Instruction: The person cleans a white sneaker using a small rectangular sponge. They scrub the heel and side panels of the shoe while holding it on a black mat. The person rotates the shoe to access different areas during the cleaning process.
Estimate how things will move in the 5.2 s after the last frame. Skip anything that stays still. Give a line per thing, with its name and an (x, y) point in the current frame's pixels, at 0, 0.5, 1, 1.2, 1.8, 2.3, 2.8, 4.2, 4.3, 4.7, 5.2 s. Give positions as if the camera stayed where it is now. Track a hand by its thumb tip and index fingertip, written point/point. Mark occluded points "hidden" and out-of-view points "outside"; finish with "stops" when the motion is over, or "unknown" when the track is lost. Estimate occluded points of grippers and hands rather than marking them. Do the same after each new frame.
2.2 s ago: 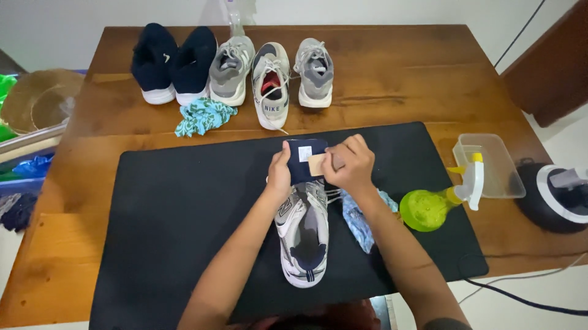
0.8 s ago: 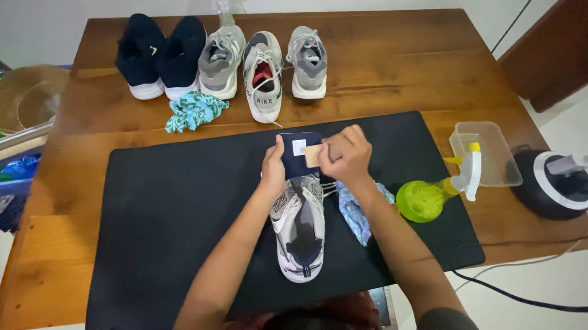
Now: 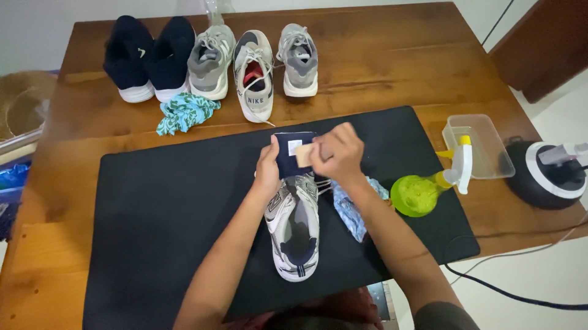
small wooden brush: (311, 154) (318, 147) (321, 146) (296, 166) (308, 156) (312, 152) (312, 152) (306, 159) (303, 161) (300, 164) (305, 158)
left hand: (276, 135)/(284, 145) (274, 139)/(280, 152) (278, 139)/(283, 152) (276, 139)/(281, 151) (276, 138)/(282, 150) (274, 138)/(279, 151) (273, 138)/(278, 150) (283, 143)/(290, 168) (281, 144)/(286, 157) (270, 143)/(274, 155) (267, 133)/(276, 149)
right hand: (317, 141)/(317, 145) (325, 137)/(325, 140) (328, 133)/(328, 138) (300, 154)/(302, 157) (312, 144)/(314, 148) (316, 140)/(319, 144) (316, 140)/(318, 143) (309, 149)/(311, 150) (308, 149)/(312, 154) (302, 153)/(305, 156) (311, 145)/(310, 150)

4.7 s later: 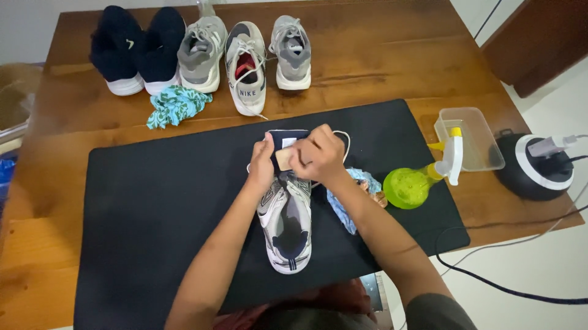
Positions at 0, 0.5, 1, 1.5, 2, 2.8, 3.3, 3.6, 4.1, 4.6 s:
small wooden brush: (292, 158) (297, 151) (295, 155) (296, 155) (300, 151) (294, 158) (302, 151) (294, 159) (299, 156) (304, 151)
left hand: (262, 136)/(267, 149) (259, 126)/(268, 143) (256, 131)/(263, 146) (256, 127)/(266, 143) stops
right hand: (294, 146)/(297, 150) (303, 139)/(302, 143) (298, 143)/(299, 146) (301, 143)/(302, 144) (305, 138)/(305, 140) (298, 147)/(299, 147) (308, 139)/(307, 141) (297, 147)/(298, 148) (301, 145)/(303, 146) (310, 138)/(309, 140)

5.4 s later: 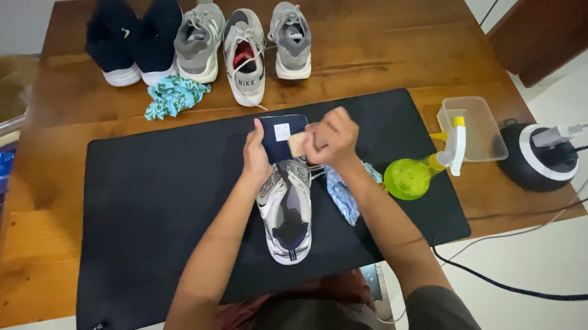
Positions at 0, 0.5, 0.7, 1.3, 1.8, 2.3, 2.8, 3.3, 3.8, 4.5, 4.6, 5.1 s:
small wooden brush: (304, 142) (316, 134) (300, 146) (297, 149) (309, 142) (303, 142) (292, 146) (288, 128) (280, 128) (276, 132) (281, 130) (271, 151)
left hand: (257, 117)/(268, 132) (261, 119)/(269, 136) (258, 119)/(269, 135) (281, 118)/(304, 117) (290, 128)/(305, 131) (281, 114)/(304, 118) (256, 110)/(291, 108) (233, 109)/(263, 104) (224, 105)/(261, 98) (251, 111)/(264, 120) (255, 113)/(263, 122) (253, 116)/(254, 124)
right hand: (310, 129)/(310, 131) (322, 121)/(320, 124) (306, 134)/(305, 136) (302, 138)/(305, 139) (314, 130)/(314, 129) (305, 130)/(310, 132) (295, 134)/(299, 140) (288, 126)/(295, 120) (280, 139)/(280, 118) (275, 148)/(283, 129) (277, 151)/(279, 120) (273, 161)/(275, 152)

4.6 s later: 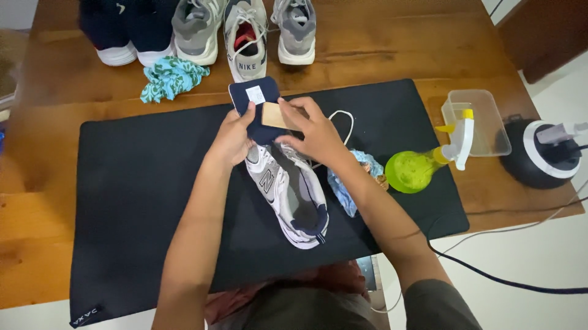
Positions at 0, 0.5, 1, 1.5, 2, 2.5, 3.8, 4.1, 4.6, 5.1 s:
small wooden brush: (281, 116) (270, 139) (265, 146) (267, 145) (266, 144) (300, 110) (276, 137) (279, 124) (281, 144) (316, 112)
left hand: (254, 98)/(263, 108) (252, 101)/(254, 110) (253, 97)/(255, 108) (252, 101)/(254, 111) (251, 99)/(252, 109) (249, 98)/(255, 105) (238, 93)/(269, 96) (231, 100)/(279, 104) (234, 94)/(280, 91) (282, 133)/(253, 94)
right hand: (277, 138)/(280, 106) (273, 148)/(275, 140) (269, 152)/(263, 145) (271, 152)/(265, 140) (271, 149)/(266, 139) (298, 122)/(297, 106) (276, 149)/(273, 127) (280, 132)/(278, 111) (282, 155)/(276, 135) (306, 122)/(318, 112)

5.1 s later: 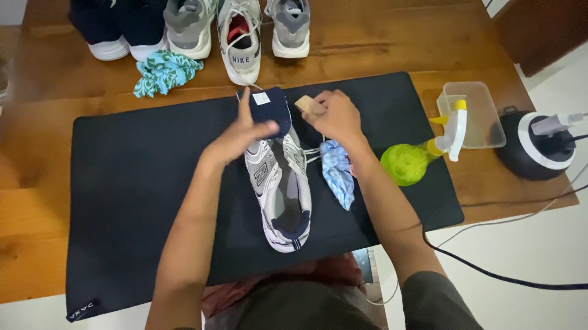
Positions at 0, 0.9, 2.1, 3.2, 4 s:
white New Balance sneaker with navy tongue: (277, 174) (264, 175) (266, 95) (280, 104) (280, 108)
small wooden brush: (311, 106) (304, 105) (349, 80) (248, 120) (271, 135)
left hand: (277, 126)/(247, 88) (241, 177)/(232, 138) (265, 118)/(228, 110) (238, 113)/(256, 112) (223, 88)/(220, 109)
right hand: (302, 116)/(313, 106) (298, 115)/(307, 101) (346, 86)/(351, 79) (240, 114)/(240, 94) (267, 143)/(266, 130)

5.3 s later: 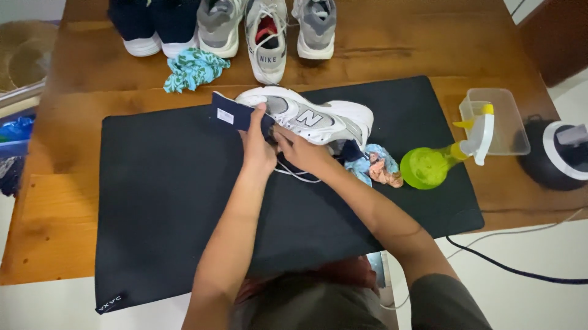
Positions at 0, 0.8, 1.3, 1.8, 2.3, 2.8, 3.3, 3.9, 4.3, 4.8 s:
white New Balance sneaker with navy tongue: (305, 119) (303, 119) (304, 114) (303, 117) (304, 115) (301, 116) (301, 111) (296, 106) (312, 129) (318, 135)
small wooden brush: (278, 138) (278, 140) (295, 143) (280, 137) (298, 146) (277, 137) (296, 145) (332, 95) (340, 97) (334, 109)
left hand: (263, 101)/(242, 122) (261, 99)/(240, 118) (258, 93)/(235, 119) (258, 99)/(238, 123) (260, 90)/(237, 115) (257, 91)/(240, 117) (252, 91)/(232, 118) (255, 100)/(227, 92) (250, 113)/(265, 110) (286, 155)/(278, 143)
right hand: (272, 135)/(273, 137) (276, 135)/(271, 131) (294, 154)/(293, 142) (279, 133)/(274, 131) (300, 146)/(294, 141) (278, 137)/(269, 134) (297, 151)/(289, 148) (328, 98)/(322, 84) (335, 95)/(333, 83) (325, 104)/(323, 96)

